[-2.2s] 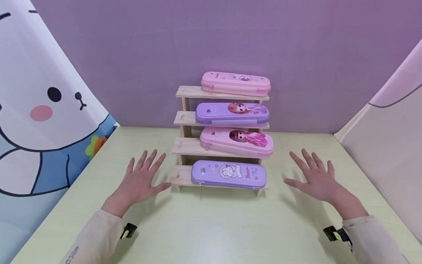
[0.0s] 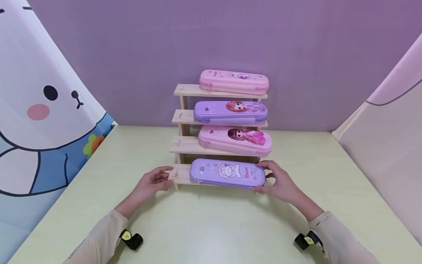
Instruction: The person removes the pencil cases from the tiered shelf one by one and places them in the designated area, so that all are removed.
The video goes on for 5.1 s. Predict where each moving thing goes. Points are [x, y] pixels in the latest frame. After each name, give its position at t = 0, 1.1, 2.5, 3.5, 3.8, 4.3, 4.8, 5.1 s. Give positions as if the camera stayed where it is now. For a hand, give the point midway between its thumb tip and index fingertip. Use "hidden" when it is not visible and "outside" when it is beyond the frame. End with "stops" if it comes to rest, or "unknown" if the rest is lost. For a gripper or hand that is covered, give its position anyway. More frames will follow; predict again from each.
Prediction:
purple pencil case with bunny picture: [228, 173] [241, 180] [299, 187] [311, 176] [307, 166] [302, 154] [293, 148] [288, 147]
right hand: [254, 178] [267, 189] [331, 200] [339, 188] [330, 180] [318, 167] [304, 159] [297, 157]

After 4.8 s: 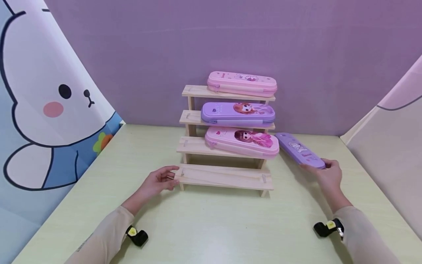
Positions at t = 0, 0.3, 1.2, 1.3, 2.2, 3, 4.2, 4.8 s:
purple pencil case with bunny picture: [300, 151] [295, 150] [287, 155] [287, 157] [290, 161] [285, 170] stops
right hand: [311, 162] [303, 161] [287, 168] [287, 169] [288, 171] [296, 163] [273, 144] [267, 144]

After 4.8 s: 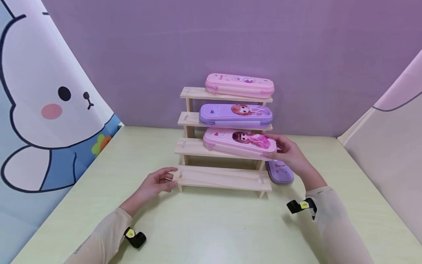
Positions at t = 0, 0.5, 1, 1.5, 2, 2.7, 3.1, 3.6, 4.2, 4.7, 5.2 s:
pink pencil case with princess picture: [240, 143] [241, 144] [248, 147] [258, 152] [274, 158] [291, 159] [301, 160] [312, 159] [318, 156] [319, 149] [317, 146]
right hand: [265, 145] [265, 146] [272, 153] [284, 161] [302, 168] [320, 172] [330, 173] [344, 173] [346, 169] [344, 164] [336, 159]

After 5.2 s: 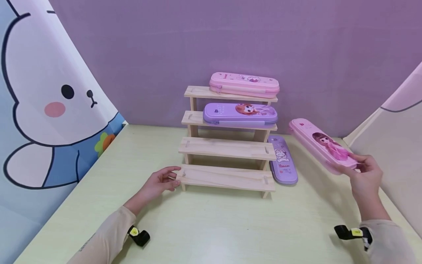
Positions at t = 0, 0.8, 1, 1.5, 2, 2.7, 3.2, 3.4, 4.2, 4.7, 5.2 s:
pink pencil case with princess picture: [322, 146] [316, 146] [315, 148] [311, 152] [309, 154] [306, 158] [303, 159] stops
right hand: [342, 160] [331, 159] [329, 160] [321, 162] [319, 164] [313, 173] [312, 176] [315, 176] [322, 172] [319, 157] [301, 140]

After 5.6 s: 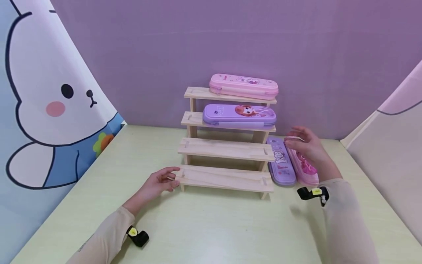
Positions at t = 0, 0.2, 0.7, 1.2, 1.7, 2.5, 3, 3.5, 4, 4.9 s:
purple pencil case with princess picture: [239, 116] [239, 116] [239, 116] [239, 116] [240, 116] [240, 118] [241, 119] [249, 123] [264, 128] [297, 131]
right hand: [289, 135] [284, 129] [277, 118] [268, 114] [265, 116] [267, 120] [268, 121] [275, 129] [291, 138] [324, 147]

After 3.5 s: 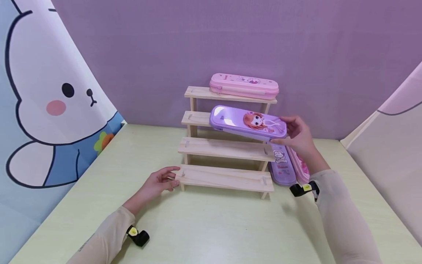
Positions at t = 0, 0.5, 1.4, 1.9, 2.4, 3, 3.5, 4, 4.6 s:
purple pencil case with princess picture: [249, 123] [264, 128] [296, 131] [315, 131] [320, 135] [326, 139] [331, 147] [333, 150] [331, 157]
right hand: [275, 129] [291, 138] [323, 147] [341, 149] [342, 152] [346, 154] [347, 158] [347, 161] [344, 167]

